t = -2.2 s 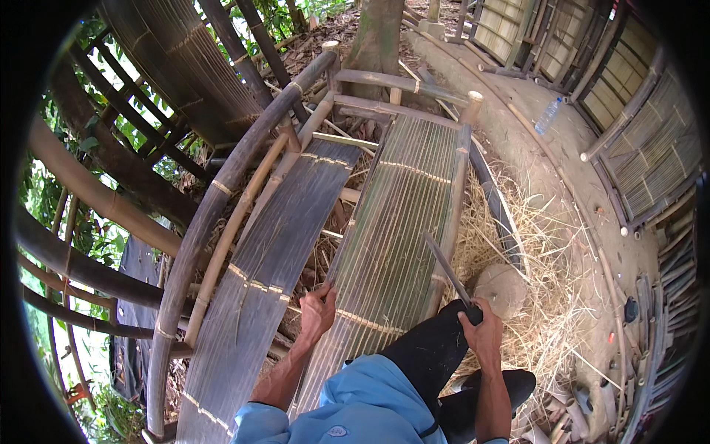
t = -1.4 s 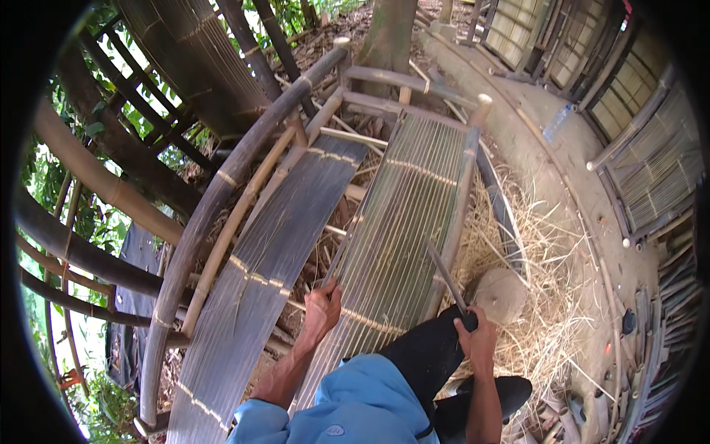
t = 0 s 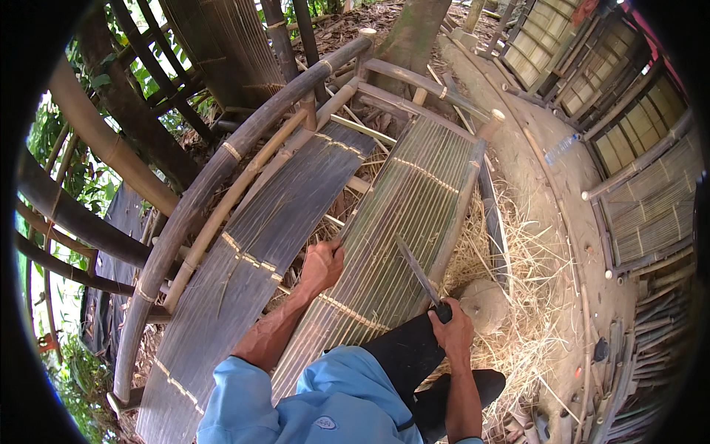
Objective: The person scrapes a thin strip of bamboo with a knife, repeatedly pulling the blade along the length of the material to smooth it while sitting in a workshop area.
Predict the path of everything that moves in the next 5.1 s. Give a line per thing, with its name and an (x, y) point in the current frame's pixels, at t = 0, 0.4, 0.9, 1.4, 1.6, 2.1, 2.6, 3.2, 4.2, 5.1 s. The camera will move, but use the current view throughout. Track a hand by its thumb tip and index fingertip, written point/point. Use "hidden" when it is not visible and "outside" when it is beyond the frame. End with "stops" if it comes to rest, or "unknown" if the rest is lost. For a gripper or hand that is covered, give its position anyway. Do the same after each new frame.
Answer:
large knife with black handle: (425, 283) (367, 236) (364, 193) (380, 207) (384, 204) (379, 202) (344, 326) (345, 333) (345, 333) (439, 312)
thin dark bamboo slat: (338, 239) (344, 264) (357, 242) (363, 246) (364, 243) (336, 265) (299, 319) (287, 356) (306, 329) (330, 252)
left hand: (340, 248)/(339, 251) (322, 318)/(320, 300) (307, 360)/(310, 358) (313, 360)/(315, 363) (312, 358)/(317, 356) (301, 320)/(301, 334) (277, 374)/(250, 356) (249, 424)/(231, 419) (244, 412)/(229, 411) (322, 269)/(318, 261)
right hand: (431, 313)/(445, 301) (349, 256)/(371, 256) (355, 222)/(369, 218) (364, 222)/(378, 219) (367, 216)/(380, 213) (376, 231)/(388, 227) (368, 321)/(366, 308) (307, 316)/(295, 301) (344, 302)/(341, 285) (469, 334)/(470, 316)

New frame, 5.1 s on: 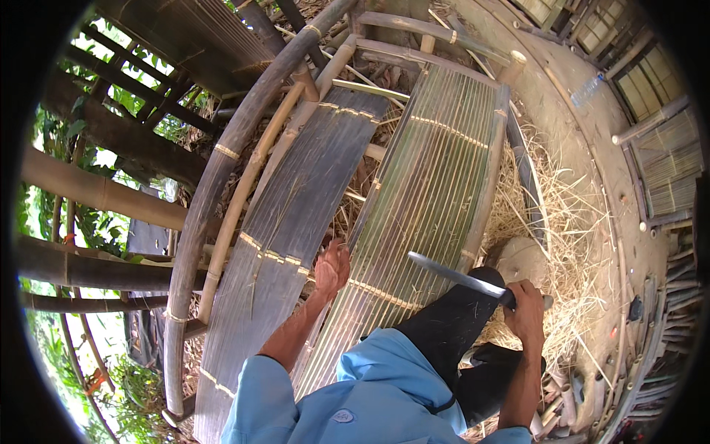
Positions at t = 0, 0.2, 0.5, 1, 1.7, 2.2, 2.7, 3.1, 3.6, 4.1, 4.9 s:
large knife with black handle: (475, 284) (474, 290) (472, 298) (467, 296) (489, 278) (498, 288) (518, 301) (525, 302) (534, 315) (531, 314) (558, 273)
thin dark bamboo slat: (353, 233) (360, 223) (366, 215) (362, 214) (368, 255) stops
long bamboo strip with pale inner face: hidden hidden hidden hidden (316, 235) (311, 243) (485, 27) hidden (674, 115) (521, 104) (583, 431)
left hand: (348, 251)/(343, 241) (357, 234)/(353, 241) (358, 232)/(355, 242) (353, 234)/(348, 250) (318, 264)/(311, 256) (303, 263)/(299, 253) (601, 32)/(577, 43) unknown
right hand: (507, 308)/(507, 290) (503, 323)/(509, 307) (499, 323)/(503, 311) (494, 324)/(500, 309) (495, 325)/(507, 309) (498, 336)/(511, 323) (503, 343)/(520, 331) (512, 344)/(530, 333) (520, 342)/(534, 333) (522, 336)/(539, 326) (530, 377)/(563, 360)

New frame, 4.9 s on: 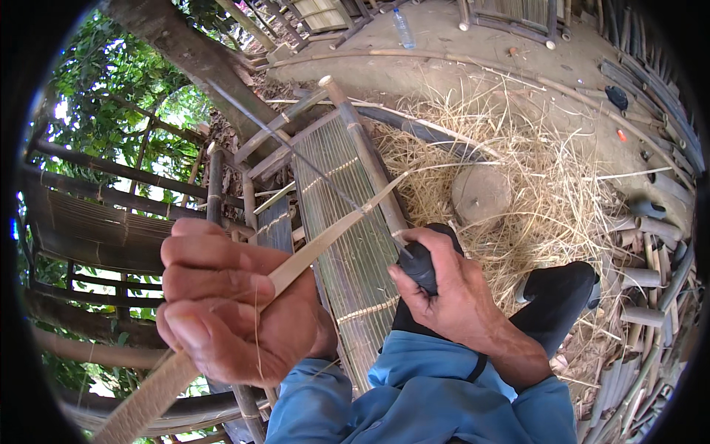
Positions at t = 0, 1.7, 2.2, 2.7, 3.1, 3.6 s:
large knife with black handle: (344, 194) (406, 181) (408, 180) (452, 225) (390, 215) (454, 195)
long bamboo strip with pale inner face: (291, 270) hidden (351, 160) (335, 194) (387, 218) (410, 212)
right hand: (395, 272)/(415, 233) (424, 207)/(432, 197) (427, 210)/(437, 200) (466, 275)/(483, 268) (435, 272)/(454, 257) (469, 244)/(484, 241)

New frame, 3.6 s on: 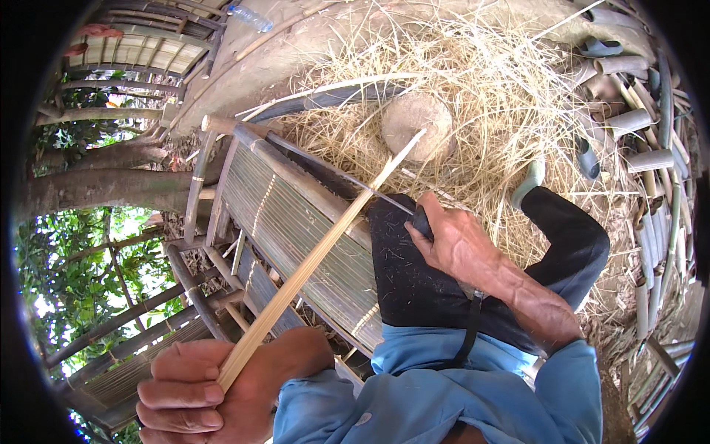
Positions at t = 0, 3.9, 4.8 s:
large knife with black handle: (361, 185) (416, 151) (281, 263)
long bamboo strip with pale inner face: (302, 275) (253, 214) (267, 258)
left hand: outside (74, 308)/(96, 313) (163, 371)/(192, 339)
right hand: (410, 230)/(426, 215) (436, 179)/(441, 163) (362, 284)/(366, 256)

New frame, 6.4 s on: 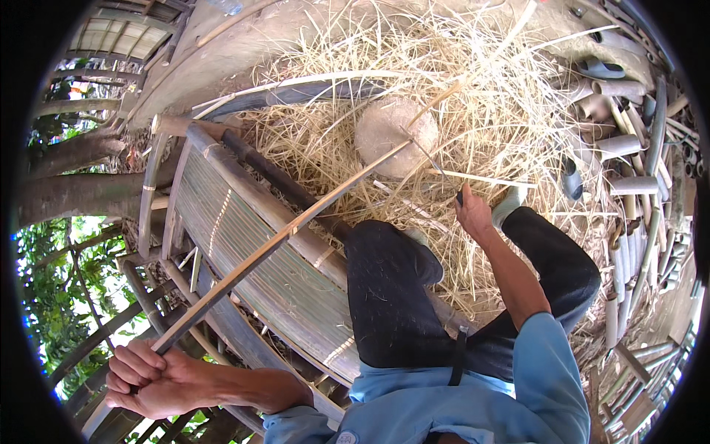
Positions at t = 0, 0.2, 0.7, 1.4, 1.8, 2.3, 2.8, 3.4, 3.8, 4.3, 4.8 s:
large knife with black handle: (442, 174) (443, 172) (383, 204) (319, 253) (299, 306) (337, 225) (417, 178) (346, 209) (342, 207) (392, 203) (390, 188)
long bamboo strip with pale inner face: (253, 259) (250, 255) (233, 359) (267, 370) (265, 341) (264, 309) (270, 280) (258, 305) (271, 300) stops
left hand: (106, 398)/(134, 393) (106, 404)/(131, 392) outside outside outside outside outside/(169, 435) outside outside outside outside
right hand: (455, 197)/(463, 188) (449, 199)/(459, 187) (415, 262)/(430, 242) (375, 319)/(388, 292) (373, 314)/(384, 291) (392, 267)/(404, 251) (432, 200)/(440, 191) (398, 257)/(408, 240) (391, 248)/(403, 237) (413, 234)/(424, 216) (413, 222)/(423, 206)

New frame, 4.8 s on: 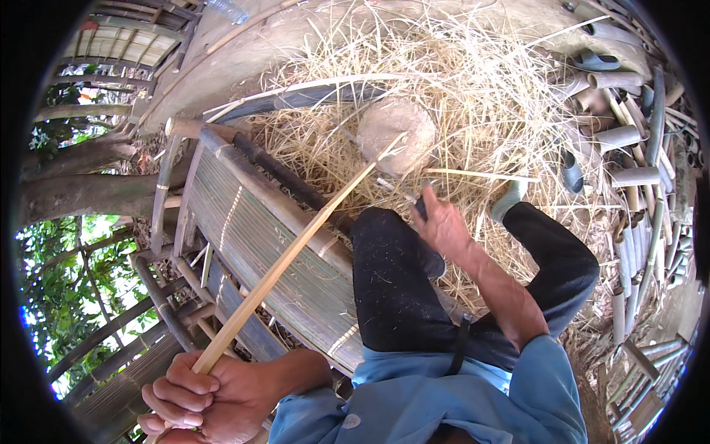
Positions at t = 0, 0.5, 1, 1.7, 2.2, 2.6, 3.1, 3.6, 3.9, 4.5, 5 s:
large knife with black handle: (394, 181) (455, 172) (516, 124) (331, 268) (336, 207) (428, 68) (372, 227) (456, 60) (384, 297) (427, 106) (360, 265)
long bamboo strip with pale inner face: (277, 270) (249, 112) (121, 91) (287, 160) (302, 154) (372, 158) (352, 172) (394, 178) (382, 165) (377, 184) (345, 202)
left hand: outside/(182, 429) (313, 85)/(305, 82) (165, 174)/(168, 147) (328, 307)/(326, 287) (334, 335)/(336, 319) (343, 367)/(350, 358) (353, 352)/(357, 339) (345, 381)/(349, 367) (362, 358)/(360, 338) (352, 367)/(358, 358) (348, 337)/(354, 322)
right hand: (415, 213)/(425, 198) (456, 195)/(468, 189) (515, 173)/(522, 179) (354, 294)/(392, 261) (359, 240)/(403, 207) (443, 103)/(473, 111) (395, 259)/(434, 227) (479, 108)/(495, 119) (394, 310)/(429, 280) (455, 149)/(479, 155) (384, 299)/(420, 278)

